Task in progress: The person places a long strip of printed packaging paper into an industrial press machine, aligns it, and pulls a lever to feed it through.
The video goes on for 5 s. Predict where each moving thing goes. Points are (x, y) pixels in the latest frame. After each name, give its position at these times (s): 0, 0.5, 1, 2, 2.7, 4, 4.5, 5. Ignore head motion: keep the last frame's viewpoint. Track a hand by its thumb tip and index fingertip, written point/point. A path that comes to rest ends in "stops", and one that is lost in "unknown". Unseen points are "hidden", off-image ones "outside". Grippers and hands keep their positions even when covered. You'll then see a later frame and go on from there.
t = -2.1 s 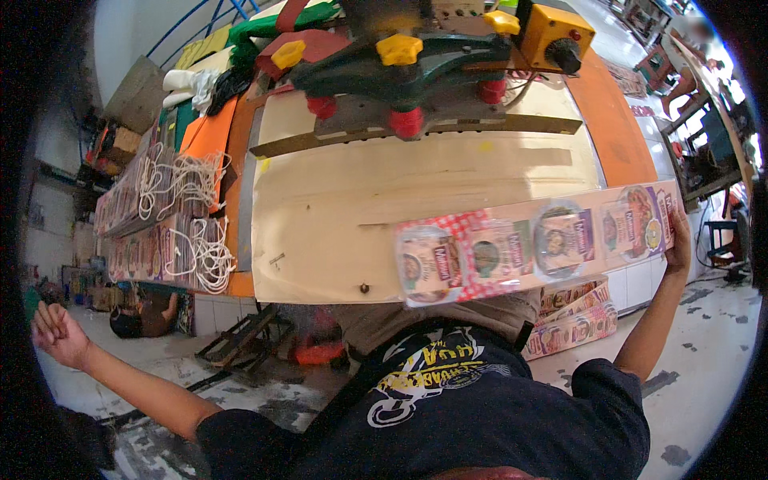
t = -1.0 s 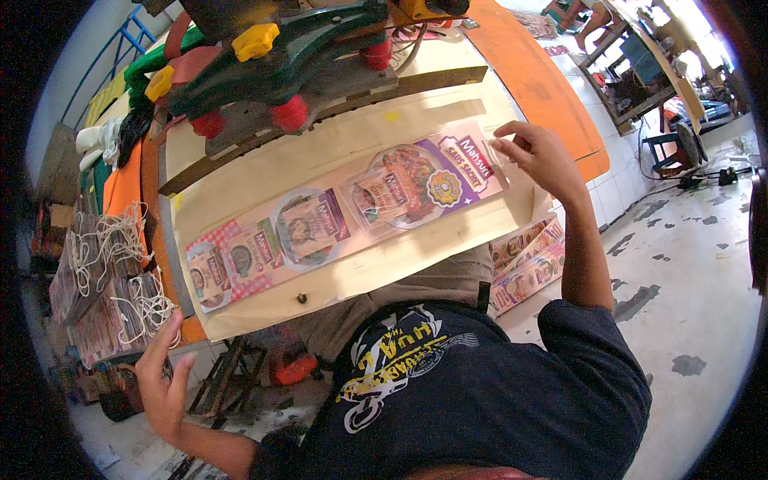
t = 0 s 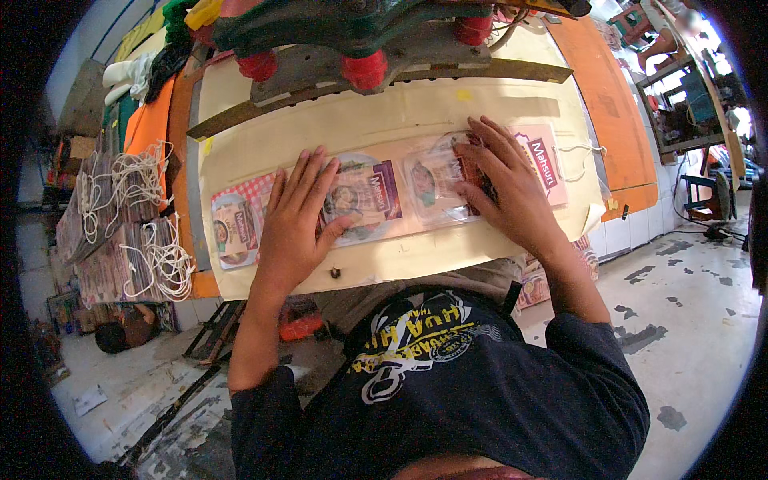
pink printed packaging strip: (374, 193) (375, 192) (380, 192) (377, 191) (377, 201) (389, 215) (386, 220) (386, 223)
right hand: (464, 184)/(465, 144) (455, 185)/(455, 150) (453, 171)/(451, 133) (469, 163)/(468, 132) (495, 165)/(492, 160) (578, 161)/(579, 157) (531, 159)/(525, 128) (628, 152)/(636, 159)

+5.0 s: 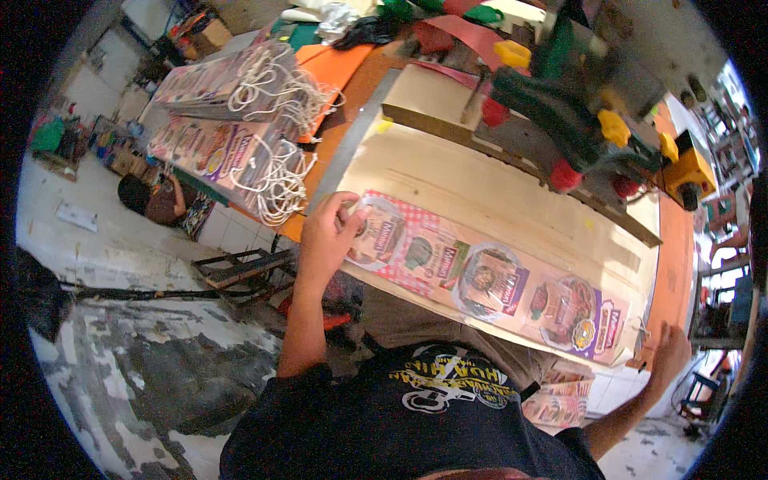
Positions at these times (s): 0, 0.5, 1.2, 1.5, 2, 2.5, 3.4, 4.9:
pink printed packaging strip: (498, 283) (485, 307) stops
pink printed packaging strip: (216, 74) (216, 74) (212, 76) (248, 88) (349, 178) (408, 200) (448, 230) (514, 260)
left hand: (362, 215)/(354, 203) (247, 109)/(241, 103) (196, 71)/(196, 68) (271, 143)/(269, 123) (484, 366)/(482, 342) (293, 221)/(328, 186) (356, 217)/(378, 198) (325, 179)/(339, 174)
right hand: (667, 322)/(669, 330) (671, 307)/(671, 302) (657, 316)/(651, 307) (592, 340)/(577, 322) (537, 277)/(522, 256) (614, 281)/(605, 267) (643, 279)/(630, 263) (680, 311)/(662, 307)

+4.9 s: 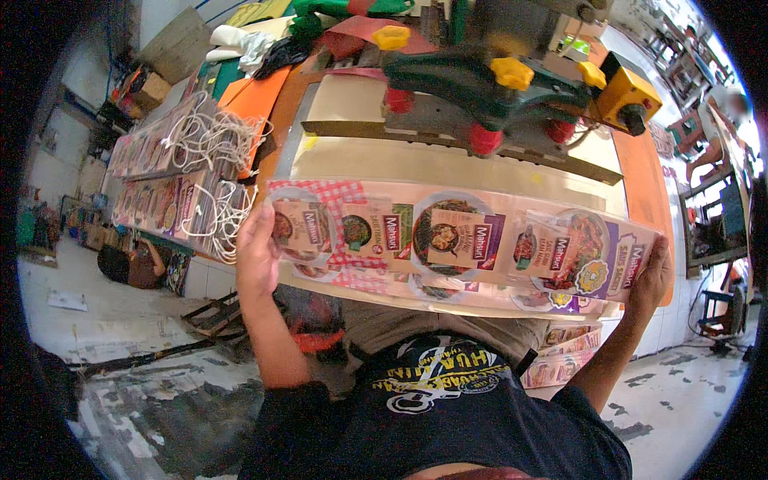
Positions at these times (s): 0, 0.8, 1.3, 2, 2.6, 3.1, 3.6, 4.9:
pink printed packaging strip: (466, 236) (464, 262) (450, 222) (426, 272) (454, 231) (444, 196) (446, 192) (453, 190)
left hand: (263, 209)/(276, 201) (255, 205)/(276, 198) (252, 195)/(263, 186) (244, 205)/(257, 195) (268, 202)/(278, 193) (310, 166)/(308, 148) (316, 162)/(316, 152) (305, 160)/(301, 149)
right hand: (664, 240)/(643, 241) (650, 226)/(629, 232) (638, 240)/(634, 223) (630, 226)/(605, 228) (631, 237)/(618, 234) (605, 211)/(607, 192) (597, 208)/(597, 197) (590, 208)/(590, 203)

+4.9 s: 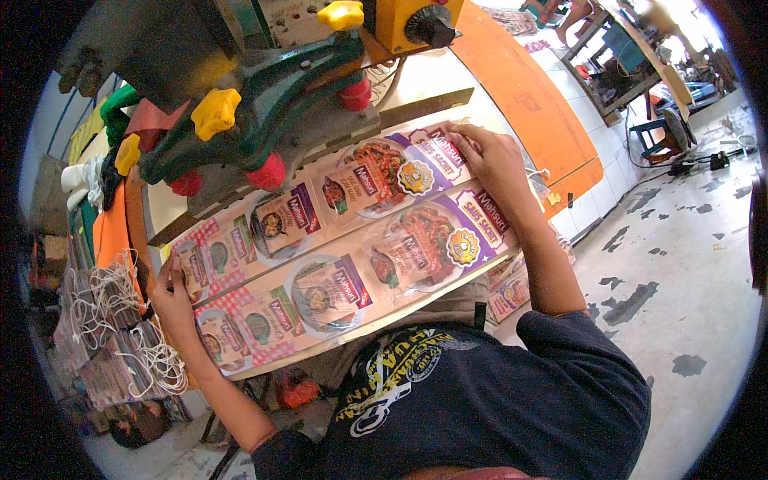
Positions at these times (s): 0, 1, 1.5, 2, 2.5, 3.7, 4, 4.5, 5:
left hand: (175, 264)/(168, 254) (174, 263)/(169, 252) (174, 262)/(171, 252) (178, 263)/(172, 250) (180, 261)/(177, 252) (174, 258)/(172, 255) (173, 254)/(169, 253) (174, 271)/(169, 257) (184, 294)/(182, 279)
right hand: (455, 138)/(454, 132) (457, 137)/(457, 132) (460, 138)/(459, 129) (462, 134)/(460, 126) (461, 132)/(462, 125) (459, 130)/(458, 125) (459, 131)/(461, 128) (460, 136)/(458, 127) (469, 152)/(465, 136)

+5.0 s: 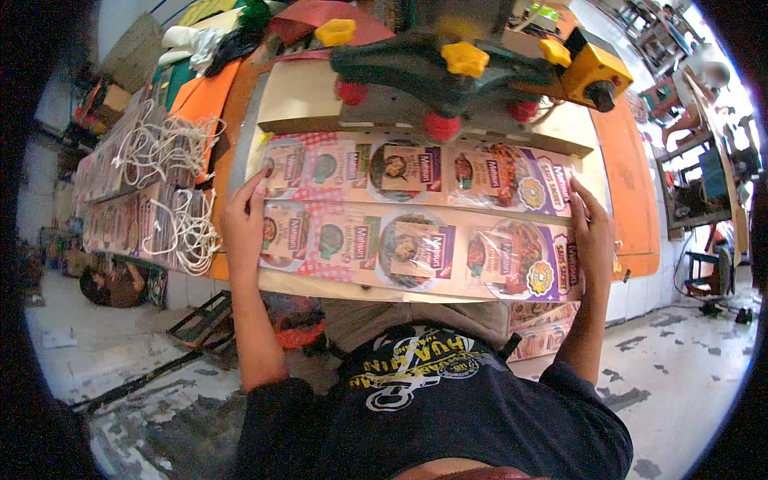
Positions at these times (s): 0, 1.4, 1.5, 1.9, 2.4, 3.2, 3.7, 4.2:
left hand: (262, 182)/(267, 168) (259, 182)/(264, 166) (259, 184)/(262, 169) (264, 184)/(266, 172) (265, 184)/(268, 169) (264, 182)/(267, 166) (260, 182)/(263, 165) (273, 160)/(270, 144)
right hand: (579, 198)/(579, 184) (581, 210)/(584, 205) (580, 210)/(583, 205) (583, 210)/(586, 203) (583, 210)/(586, 203) (580, 210)/(584, 204) (582, 207)/(586, 197) (575, 188)/(577, 174)

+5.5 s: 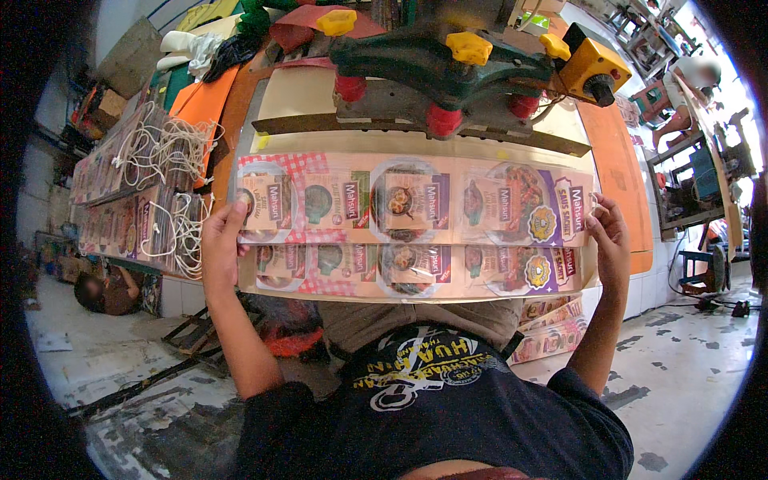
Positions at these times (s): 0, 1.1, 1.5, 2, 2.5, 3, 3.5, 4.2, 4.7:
pink printed packaging strip: (418, 200) (532, 237) (524, 263) (534, 245) (539, 216) (564, 212) (529, 210) (449, 274) (442, 311)
left hand: (238, 198)/(247, 203) (382, 235)/(381, 198) (440, 253)/(434, 212) (444, 254)/(440, 211) (395, 249)/(387, 201) (417, 253)/(404, 210) (345, 264)/(329, 222) (166, 279)/(173, 259) (467, 230)/(451, 191)
right hand: (590, 217)/(593, 196) (536, 182)/(535, 143) (448, 193)/(443, 169) (489, 136)/(499, 123) (550, 132)/(566, 131) (427, 182)/(437, 164) (606, 123)/(613, 121) (636, 193)/(609, 198) (567, 211)/(539, 221)

